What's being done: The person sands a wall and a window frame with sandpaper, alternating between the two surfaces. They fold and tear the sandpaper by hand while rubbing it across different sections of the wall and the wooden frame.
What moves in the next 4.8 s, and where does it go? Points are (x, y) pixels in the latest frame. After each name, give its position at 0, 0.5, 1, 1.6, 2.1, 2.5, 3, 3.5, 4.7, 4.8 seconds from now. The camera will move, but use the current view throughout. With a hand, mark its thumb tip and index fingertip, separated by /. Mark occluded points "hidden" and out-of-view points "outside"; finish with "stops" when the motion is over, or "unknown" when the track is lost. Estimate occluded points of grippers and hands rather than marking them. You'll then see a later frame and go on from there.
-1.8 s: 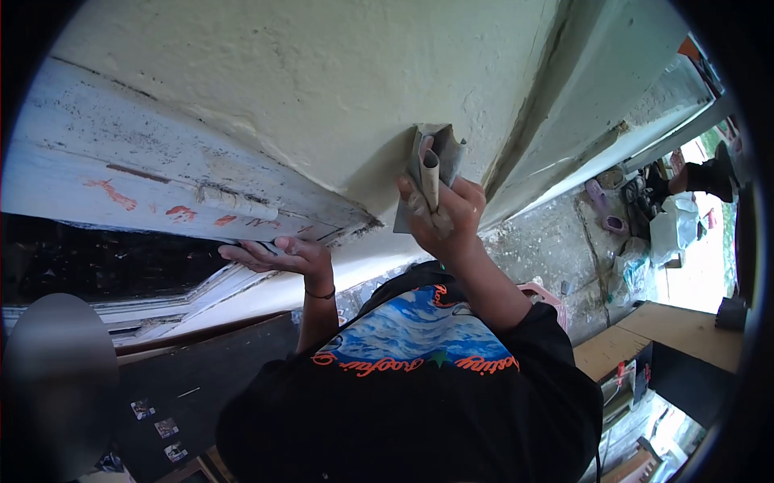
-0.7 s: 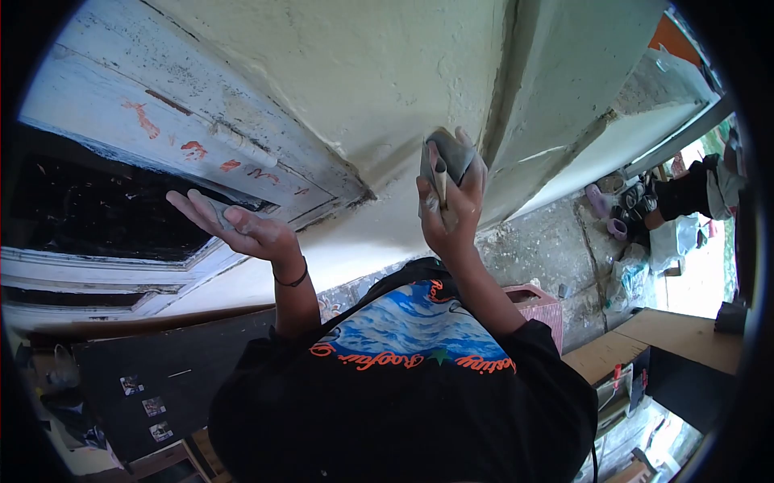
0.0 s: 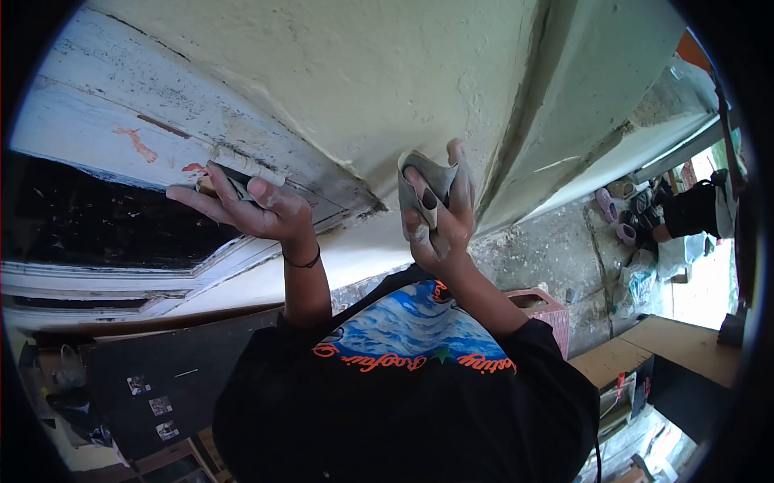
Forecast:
large folded grey sandpaper sheet: (424, 184) (455, 140) (425, 162) (420, 110) (397, 71) outside (304, 9) hidden (461, 46) outside
small folded grey sandpaper piece: (232, 185) (231, 192) (217, 176) (212, 192) (214, 185) (206, 186) (210, 189) (213, 191) stops
left hand: (249, 186)/(207, 162) (243, 199)/(194, 173) (238, 180)/(184, 153) (231, 200)/(174, 170) (227, 199)/(175, 165) (224, 198)/(183, 165) (223, 213)/(174, 175) (220, 220)/(177, 181) (220, 209)/(191, 179) (216, 207)/(186, 179)
right hand: (407, 208)/(412, 170) (440, 174)/(453, 130) (416, 179)/(422, 130) (378, 153)/(388, 106) (341, 139)/(352, 70) (272, 88)/(251, 9) (274, 117)/(259, 40) unknown

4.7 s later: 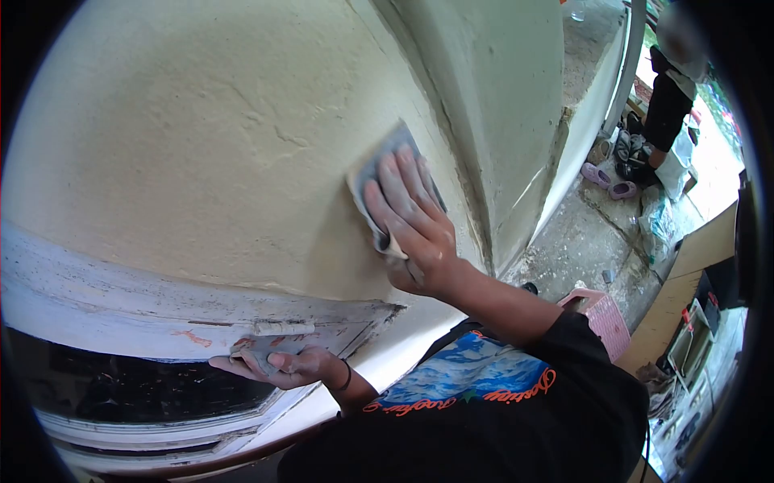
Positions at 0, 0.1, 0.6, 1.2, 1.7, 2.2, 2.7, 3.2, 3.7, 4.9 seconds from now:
large folded grey sandpaper sheet: (389, 181) (354, 134) (379, 140) (388, 152) (385, 178) (356, 118) (373, 139) (379, 109) (387, 142) (394, 245)
right hand: (385, 248)/(364, 185) (361, 234)/(330, 146) (380, 203)/(364, 154) (394, 236)/(377, 166) (394, 239)/(370, 179) (373, 201)/(342, 129) (390, 232)/(367, 154) (376, 217)/(359, 117) (396, 219)/(371, 137) (387, 282)/(372, 246)

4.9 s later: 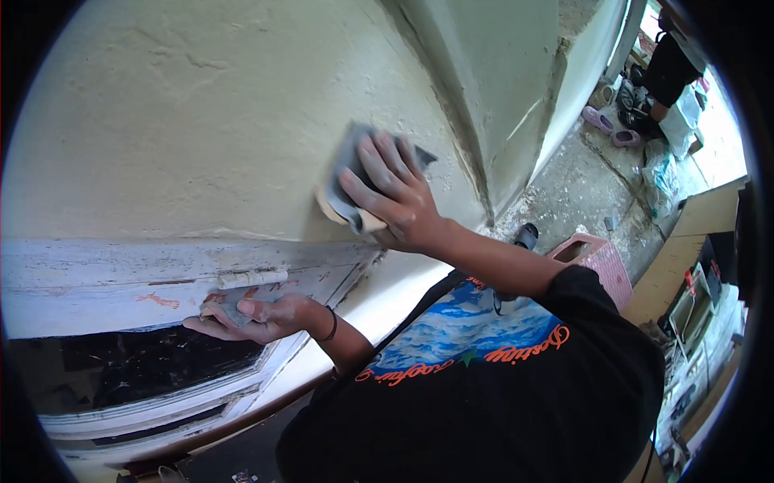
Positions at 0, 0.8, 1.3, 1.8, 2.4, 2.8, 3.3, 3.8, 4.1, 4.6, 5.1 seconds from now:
large folded grey sandpaper sheet: (365, 176) (472, 247) (448, 252) (451, 255) (440, 268) (408, 258) (406, 266) (402, 254) (387, 270) (227, 396) (208, 311)
small folded grey sandpaper piece: (232, 307) (344, 310) (406, 295) (423, 291) (422, 299) (421, 300) (434, 299) (435, 297) (443, 296) (449, 223) (437, 199)
left hand: (239, 308)/(202, 299) (338, 331)/(324, 288) (384, 278)/(399, 256) (415, 271)/(432, 259) (412, 274)/(434, 269) (405, 276)/(423, 265) (415, 290)/(411, 279) (421, 276)/(407, 266) (403, 280)/(383, 261) (220, 411)/(202, 417) (239, 265)/(183, 302)
right hand: (363, 219)/(337, 178) (472, 239)/(477, 247) (466, 226)/(444, 226) (466, 238)/(451, 242) (451, 258)/(440, 238) (432, 296)/(425, 258) (439, 287)/(450, 281) (439, 294)/(426, 278) (443, 288)/(425, 274) (436, 221)/(436, 215) (427, 208)/(420, 180)

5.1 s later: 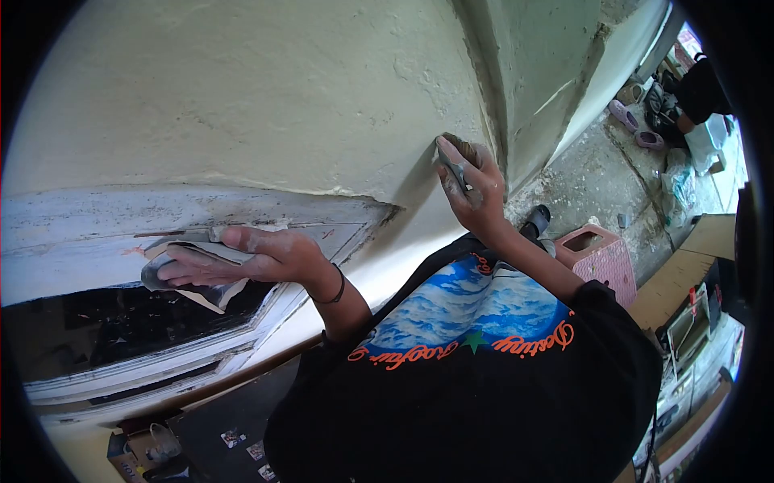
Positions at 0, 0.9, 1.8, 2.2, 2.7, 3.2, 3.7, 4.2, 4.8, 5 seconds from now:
large folded grey sandpaper sheet: (197, 266) (192, 265) (192, 261) (196, 265) (185, 262) (185, 265) (186, 267) (186, 269) (180, 269) (178, 268)
small folded grey sandpaper piece: (457, 163) (375, 198) (374, 199) (350, 199) (321, 199) (323, 200) (341, 203) (337, 201) (302, 191) (247, 184)
left hand: (234, 215)/(171, 255) (229, 245)/(173, 255) (235, 234)/(186, 239) (233, 241)/(201, 238) (245, 240)/(177, 246) unknown
right hand: (446, 171)/(442, 140) (379, 217)/(347, 193) (377, 210)/(352, 188) (346, 207)/(312, 186) (320, 208)/(291, 189) (331, 211)/(293, 189) (337, 208)/(312, 188) (332, 211)/(304, 192) (302, 204)/(268, 181) (254, 194)/(206, 173)

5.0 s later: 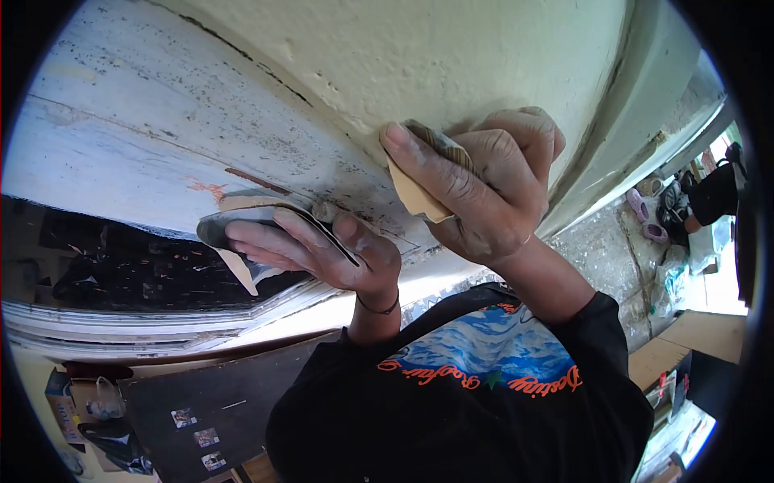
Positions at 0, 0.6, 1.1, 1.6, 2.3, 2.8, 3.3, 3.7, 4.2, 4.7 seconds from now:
small folded grey sandpaper piece: (426, 169) (354, 118) (326, 67) outside hidden hidden hidden hidden hidden hidden
right hand: (409, 182)/(396, 135) (350, 156)/(315, 76) (315, 96)/(266, 9) (277, 4)/outside unknown

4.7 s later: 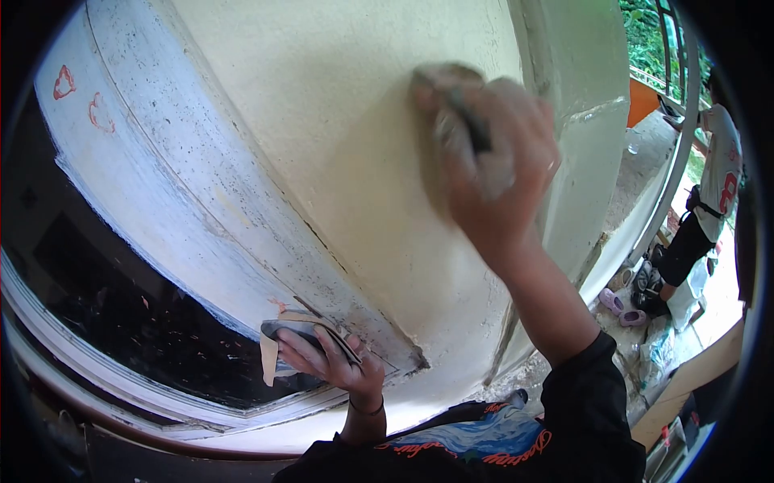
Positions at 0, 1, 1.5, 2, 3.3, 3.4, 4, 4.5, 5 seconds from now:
large folded grey sandpaper sheet: (298, 337) (301, 332) (303, 333) (304, 335) (414, 400) (412, 399) (411, 409) (439, 406) (443, 415)
small folded grey sandpaper piece: (451, 99) (438, 305) (432, 341) hidden (469, 404) (461, 406) (413, 436) (430, 435) (423, 434)
right hand: (438, 106)/(446, 87) (452, 116)/(452, 70) (423, 334)/(420, 322) (402, 236)/(402, 206) (473, 388)/(468, 394) (465, 393)/(459, 397) (414, 430)/(417, 420) (433, 420)/(433, 415) (466, 413)/(459, 408)

